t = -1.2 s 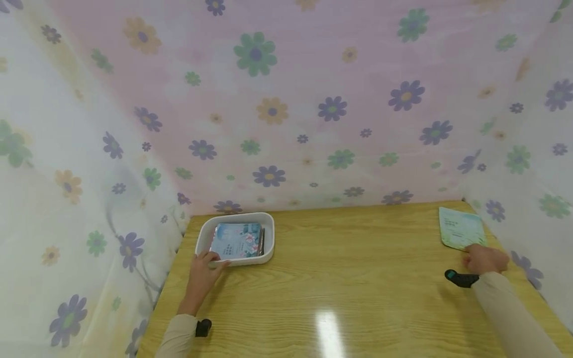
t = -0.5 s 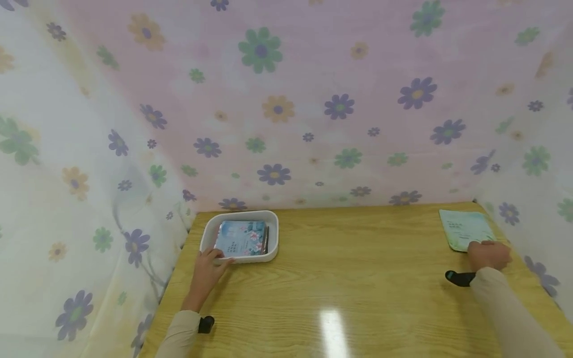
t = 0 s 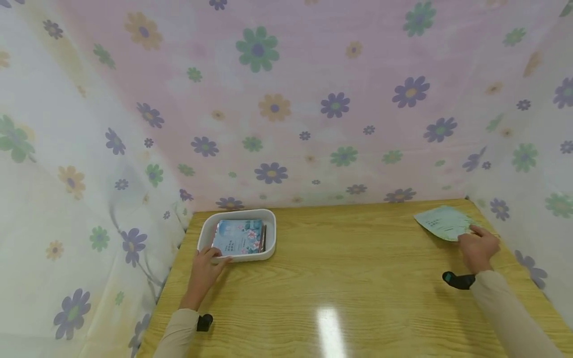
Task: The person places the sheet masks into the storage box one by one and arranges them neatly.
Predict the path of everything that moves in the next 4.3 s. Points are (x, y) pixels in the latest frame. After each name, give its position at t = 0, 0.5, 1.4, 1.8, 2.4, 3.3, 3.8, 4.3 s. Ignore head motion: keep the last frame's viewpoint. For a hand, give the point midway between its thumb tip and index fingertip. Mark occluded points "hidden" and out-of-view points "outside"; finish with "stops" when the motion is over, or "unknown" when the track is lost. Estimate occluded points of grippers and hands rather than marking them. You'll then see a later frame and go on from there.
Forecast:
light green sheet mask packet: (445, 224) (420, 225) (381, 222) (367, 224) (336, 227) (286, 228) (274, 228) (257, 226)
right hand: (475, 233) (453, 229) (412, 223) (398, 221) (367, 220) (316, 223) (301, 222) (282, 219)

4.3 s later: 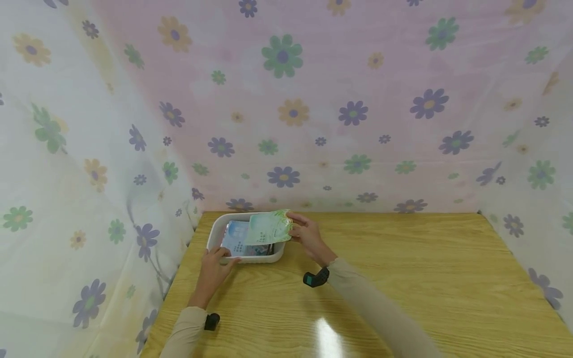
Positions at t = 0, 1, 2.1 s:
light green sheet mask packet: (269, 228) (246, 237) (248, 239)
right hand: (293, 223) (269, 233) (274, 242)

